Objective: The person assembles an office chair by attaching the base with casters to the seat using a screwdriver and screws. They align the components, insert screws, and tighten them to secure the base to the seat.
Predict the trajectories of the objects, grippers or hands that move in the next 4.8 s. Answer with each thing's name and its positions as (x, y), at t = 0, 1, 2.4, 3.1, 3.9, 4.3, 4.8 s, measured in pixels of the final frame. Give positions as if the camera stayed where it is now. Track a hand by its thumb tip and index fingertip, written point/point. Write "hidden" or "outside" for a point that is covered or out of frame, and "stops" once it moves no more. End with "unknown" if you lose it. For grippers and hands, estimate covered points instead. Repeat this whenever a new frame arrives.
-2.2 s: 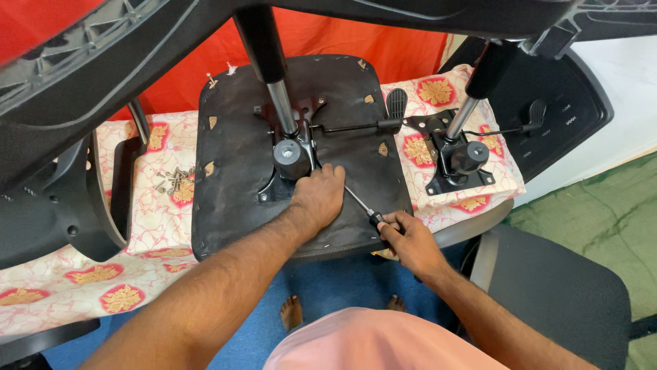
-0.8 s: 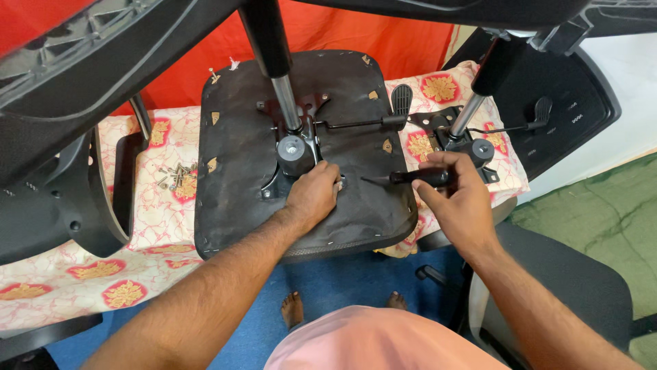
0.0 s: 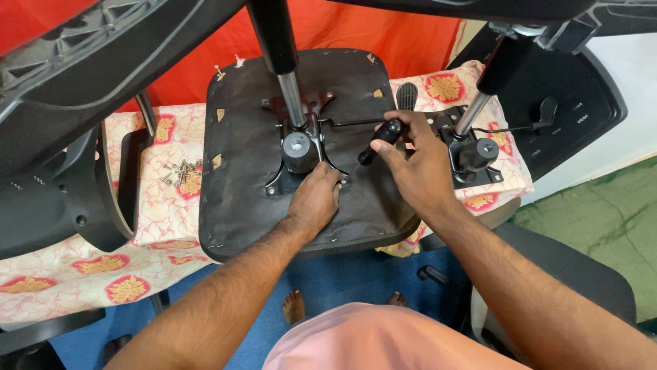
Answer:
black-handled screwdriver: (372, 152) (354, 130) (319, 127) (325, 137) (382, 201) (382, 206) (391, 169)
left hand: (339, 186)/(340, 179) (339, 182)/(338, 172) (325, 196)/(345, 166) (330, 194)/(344, 168) (338, 197)/(338, 174) (337, 196)/(343, 175) (342, 193)/(342, 177)
right hand: (376, 145)/(388, 119) (353, 113)/(364, 82) (315, 120)/(302, 107) (326, 134)/(310, 122) (408, 232)/(392, 203) (397, 230)/(390, 202) (408, 170)/(397, 160)

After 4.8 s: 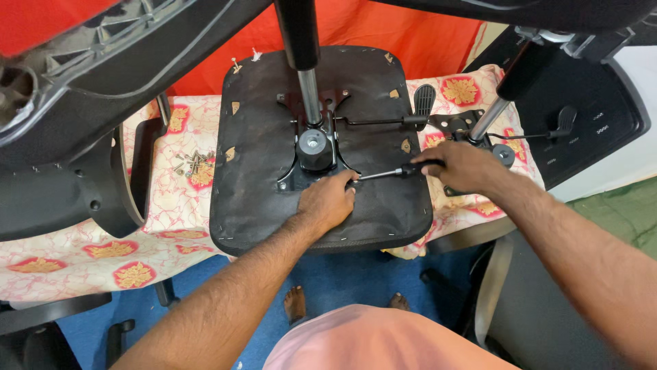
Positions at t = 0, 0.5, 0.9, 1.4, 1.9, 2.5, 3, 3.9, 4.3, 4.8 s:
black-handled screwdriver: (406, 171) (360, 127) (386, 149) (397, 148) (362, 142) (422, 181) (407, 197) (404, 205) stops
right hand: (423, 172)/(412, 162) (370, 115)/(354, 122) (408, 148)/(387, 140) (411, 144)/(409, 142) (374, 133)/(357, 132) (437, 192)/(440, 180) (422, 205)/(421, 203) (418, 213)/(417, 212) stops

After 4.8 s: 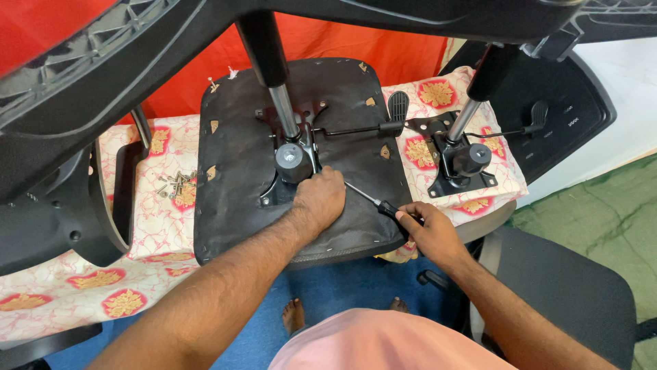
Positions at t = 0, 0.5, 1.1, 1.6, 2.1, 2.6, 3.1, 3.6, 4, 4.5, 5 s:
left hand: (334, 190)/(329, 183) (334, 196)/(334, 185) (334, 195)/(333, 183) (342, 194)/(335, 184) stops

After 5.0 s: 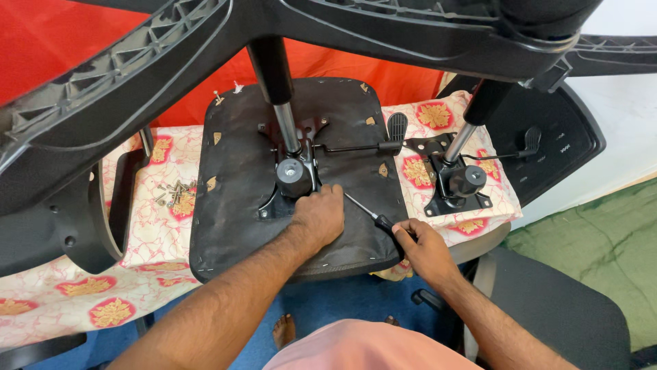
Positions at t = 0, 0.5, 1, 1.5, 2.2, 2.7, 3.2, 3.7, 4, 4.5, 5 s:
black-handled screwdriver: (382, 221) (380, 222) (380, 222) (380, 222) (381, 221) (381, 221) (382, 220) (382, 220) (381, 221) (368, 207) (362, 200)
right hand: (396, 229)/(395, 233) (394, 229)/(393, 234) (394, 229)/(393, 234) (394, 228)/(393, 234) (395, 227)/(395, 235) (395, 228)/(395, 236) (397, 226)/(395, 234) (398, 226)/(397, 234) (397, 227)/(396, 234) (382, 226)/(392, 206) (376, 223)/(382, 202)

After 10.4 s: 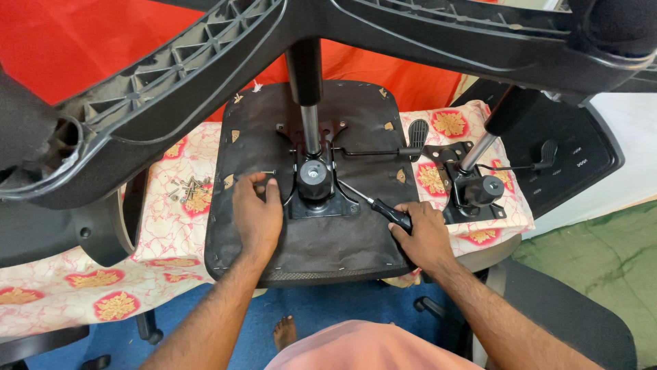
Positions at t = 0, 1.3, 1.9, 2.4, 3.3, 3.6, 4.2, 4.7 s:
black-handled screwdriver: (378, 206) (425, 131) (388, 86) (374, 74) (351, 83) stops
black five-arm chair base with casters: (304, 10) outside outside outside stops
small silver screw: (268, 173) (261, 188) stops
left hand: (273, 182)/(262, 176) (77, 27)/(141, 3) (107, 19)/(163, 5) (306, 120)/(311, 120) (354, 83)/(333, 82) (363, 76)/(353, 65) (361, 80)/(344, 76) (360, 88)/(342, 81)
right hand: (392, 228)/(400, 209) (439, 144)/(447, 129) (393, 75)/(402, 55) (373, 63)/(376, 42) (350, 68)/(344, 58) (355, 54)/(347, 47) (357, 51)/(350, 45) (356, 56)/(350, 51)

